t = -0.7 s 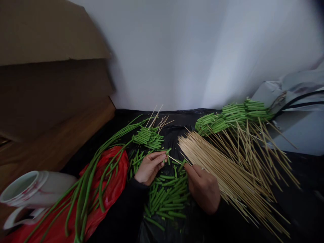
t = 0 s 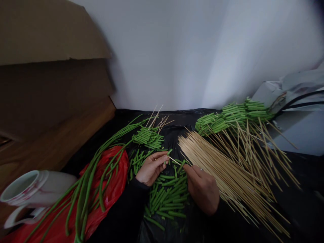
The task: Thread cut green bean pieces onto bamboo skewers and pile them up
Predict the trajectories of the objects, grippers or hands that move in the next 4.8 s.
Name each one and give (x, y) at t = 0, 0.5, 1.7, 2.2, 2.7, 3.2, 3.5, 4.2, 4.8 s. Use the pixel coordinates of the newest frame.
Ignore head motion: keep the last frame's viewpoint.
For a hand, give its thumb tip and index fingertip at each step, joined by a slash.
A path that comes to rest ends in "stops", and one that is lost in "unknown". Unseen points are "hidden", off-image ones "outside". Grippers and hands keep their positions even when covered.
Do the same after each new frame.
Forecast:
bamboo skewer: (178, 163) (178, 163) (175, 164) (183, 153) (183, 154) (182, 154) (182, 155) (181, 156) (176, 160)
cut green bean piece: (182, 165) (182, 166) (177, 165) (187, 155) (186, 156) (186, 156) (184, 157) (183, 158) (179, 162)
cut green bean piece: (169, 154) (169, 155) (176, 163) (185, 153) (184, 155) (184, 155) (183, 156) (182, 157) (177, 161)
left hand: (169, 157)/(168, 154) (169, 158)/(168, 157) (177, 166)/(175, 166) (172, 159)/(175, 157) (173, 166)/(176, 164) (170, 163)/(173, 160) (168, 162)/(170, 161) (165, 157)/(167, 151) (164, 154)/(163, 149)
right hand: (191, 173)/(183, 167) (190, 174)/(183, 170) (190, 175)/(181, 171) (196, 165)/(189, 162) (196, 166)/(190, 161) (196, 166)/(189, 160) (195, 166)/(188, 161) (195, 167)/(187, 162) (190, 171)/(183, 166)

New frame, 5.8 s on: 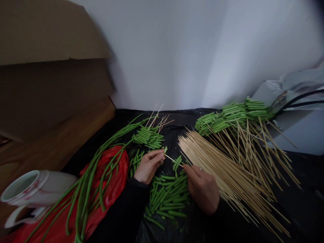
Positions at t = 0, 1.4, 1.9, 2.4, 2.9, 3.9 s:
bamboo skewer: (175, 161) (178, 157) (178, 157) (177, 158) (177, 158) (183, 154)
cut green bean piece: (178, 163) (181, 160) (181, 160) (180, 161) (180, 161) (186, 156)
cut green bean piece: (176, 162) (180, 158) (179, 159) (179, 160) (179, 160) (184, 154)
cut green bean piece: (165, 151) (178, 157) (177, 157) (177, 158) (177, 158) (183, 153)
left hand: (165, 155)/(165, 150) (164, 153)/(164, 154) (155, 154)/(158, 153) (162, 157)/(165, 151) (161, 159)/(164, 157) (160, 158)/(163, 144)
right hand: (190, 172)/(183, 167) (193, 169)/(185, 165) (192, 169)/(186, 164) (192, 170)/(185, 165) (192, 170)/(185, 165) (196, 164)/(191, 160)

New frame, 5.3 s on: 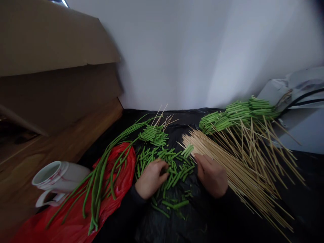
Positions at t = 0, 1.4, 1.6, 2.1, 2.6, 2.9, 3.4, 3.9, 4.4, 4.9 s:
bamboo skewer: (187, 151) (182, 153) (179, 155) (176, 159) (176, 159) (176, 160) (177, 159) (176, 161) (179, 158) (185, 152)
cut green bean piece: (189, 153) (185, 156) (183, 157) (179, 160) (179, 161) (179, 162) (179, 161) (179, 163) (181, 160) (187, 154)
cut green bean piece: (188, 151) (183, 155) (181, 156) (178, 159) (178, 159) (178, 161) (178, 160) (177, 162) (180, 158) (186, 152)
cut green bean piece: (186, 150) (181, 153) (179, 154) (176, 158) (176, 158) (176, 159) (177, 159) (176, 161) (178, 157) (184, 151)
cut green bean piece: hidden (166, 149) (162, 150) (164, 151) (164, 151) (165, 152) (166, 152) (167, 154) (176, 156) (182, 151)
left hand: (167, 173)/(168, 172) (167, 151)/(165, 148) (163, 151)/(162, 148) (164, 152)/(164, 150) (164, 152)/(165, 150) (165, 153)/(165, 151) (165, 153)/(166, 151) (166, 156)/(166, 154) (171, 159)/(172, 156) (174, 164)/(174, 164)
right hand: (198, 160)/(193, 157) (194, 164)/(188, 159) (194, 166)/(186, 159) (192, 169)/(183, 163) (192, 169)/(184, 163) (192, 170)/(183, 165) (191, 169)/(184, 164) (190, 172)/(183, 166) (192, 168)/(185, 163) (196, 162)/(191, 157)

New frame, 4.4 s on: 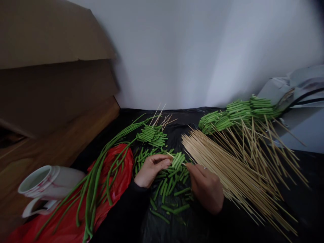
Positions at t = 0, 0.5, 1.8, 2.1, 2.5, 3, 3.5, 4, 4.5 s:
bamboo skewer: (179, 160) (185, 154) (177, 159) (177, 161) (176, 161) (176, 162) stops
cut green bean piece: (181, 162) (187, 156) (180, 161) (180, 162) (179, 163) (179, 164) stops
cut green bean piece: (180, 161) (186, 154) (178, 160) (178, 161) (177, 162) (177, 163) stops
cut green bean piece: (178, 159) (184, 153) (177, 159) (176, 160) (175, 161) (176, 161) stops
cut green bean piece: (176, 159) (182, 152) (175, 158) (174, 159) (174, 160) stops
cut green bean piece: hidden hidden (161, 153) (162, 153) (163, 153) (164, 153) (166, 152) (166, 155) (171, 161)
left hand: (171, 161)/(171, 158) (173, 167)/(173, 167) (162, 154)/(162, 151) (162, 154)/(163, 151) (163, 155)/(163, 152) (165, 156)/(165, 153) (165, 155)/(165, 153) (167, 157)/(166, 155) (171, 161)/(170, 160)
right hand: (193, 171)/(185, 166) (197, 164)/(191, 159) (194, 171)/(185, 163) (192, 172)/(184, 165) (192, 173)/(184, 166) (191, 173)/(184, 167) (191, 172)/(184, 167) (192, 174)/(184, 168) (191, 175)/(182, 169)

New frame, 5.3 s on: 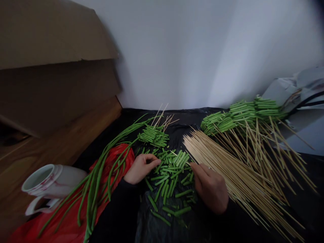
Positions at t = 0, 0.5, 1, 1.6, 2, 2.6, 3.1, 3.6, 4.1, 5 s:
bamboo skewer: (182, 159) (182, 160) (181, 160) (183, 159) (184, 159) (182, 159) (178, 163) stops
cut green bean piece: (185, 161) (185, 162) (184, 162) (186, 160) (187, 160) (185, 161) (181, 165) stops
cut green bean piece: (183, 160) (183, 160) (182, 161) (184, 159) (185, 159) (183, 160) (179, 164) stops
cut green bean piece: (181, 159) (181, 159) (180, 159) (183, 158) (183, 158) (181, 158) (178, 163) stops
cut green bean piece: (179, 158) (179, 158) (179, 158) (181, 157) (181, 157) (180, 157) (176, 162) stops
cut green bean piece: (178, 157) (178, 157) (177, 157) (180, 156) (180, 156) (178, 156) (174, 161) stops
cut green bean piece: hidden hidden hidden hidden hidden (164, 151) (164, 154) (165, 154) (166, 155) (171, 161)
left hand: (162, 161)/(160, 167) (163, 172)/(163, 172) (166, 172)/(165, 173) (166, 163)/(168, 164) (172, 167)/(172, 164) (165, 155)/(164, 152) (165, 157)/(165, 152) (165, 157)/(165, 154) (167, 159)/(167, 155) (173, 162)/(172, 165)
right hand: (197, 171)/(189, 165) (197, 171)/(189, 165) (196, 171)/(188, 166) (198, 170)/(190, 163) (198, 170)/(190, 164) (196, 170)/(190, 165) (194, 175)/(185, 168) (193, 175)/(185, 169) (193, 176)/(184, 170) (192, 177)/(183, 172)

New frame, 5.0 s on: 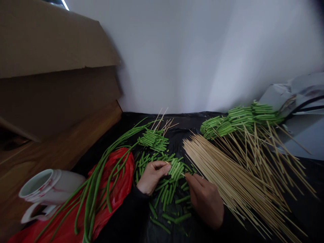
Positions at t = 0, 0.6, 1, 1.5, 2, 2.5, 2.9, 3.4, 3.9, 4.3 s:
bamboo skewer: (177, 170) (181, 164) (180, 164) (180, 164) (180, 164) (180, 164) (180, 164) (177, 168) stops
cut green bean piece: (180, 172) (185, 166) (184, 166) (184, 166) (184, 166) (184, 166) (183, 166) (181, 170) stops
cut green bean piece: (178, 171) (183, 165) (182, 165) (182, 165) (182, 165) (182, 165) (181, 165) (179, 168) stops
cut green bean piece: (177, 169) (181, 164) (180, 164) (180, 163) (180, 163) (180, 164) (180, 163) (177, 167) stops
cut green bean piece: (175, 169) (179, 162) (178, 163) (178, 163) (178, 163) (178, 163) (178, 163) (176, 166) stops
cut green bean piece: (174, 167) (178, 161) (177, 162) (177, 161) (177, 161) (177, 161) (176, 161) (174, 165) stops
cut green bean piece: (172, 166) (176, 160) (175, 160) (175, 160) (175, 160) (175, 160) (175, 160) (172, 164) stops
left hand: (173, 166)/(172, 170) (147, 159)/(148, 154) (147, 163)/(148, 153) (166, 168)/(168, 159) (159, 162)/(165, 155) (160, 164)/(165, 160) (162, 165)/(165, 163) (163, 159)/(163, 156) (165, 161)/(165, 158) (166, 163)/(165, 160)
right hand: (192, 183)/(183, 177) (197, 177)/(189, 170) (196, 177)/(188, 170) (196, 176)/(188, 170) (197, 176)/(189, 170) (197, 177)/(188, 170) (197, 177)/(188, 170) (194, 180)/(185, 173) stops

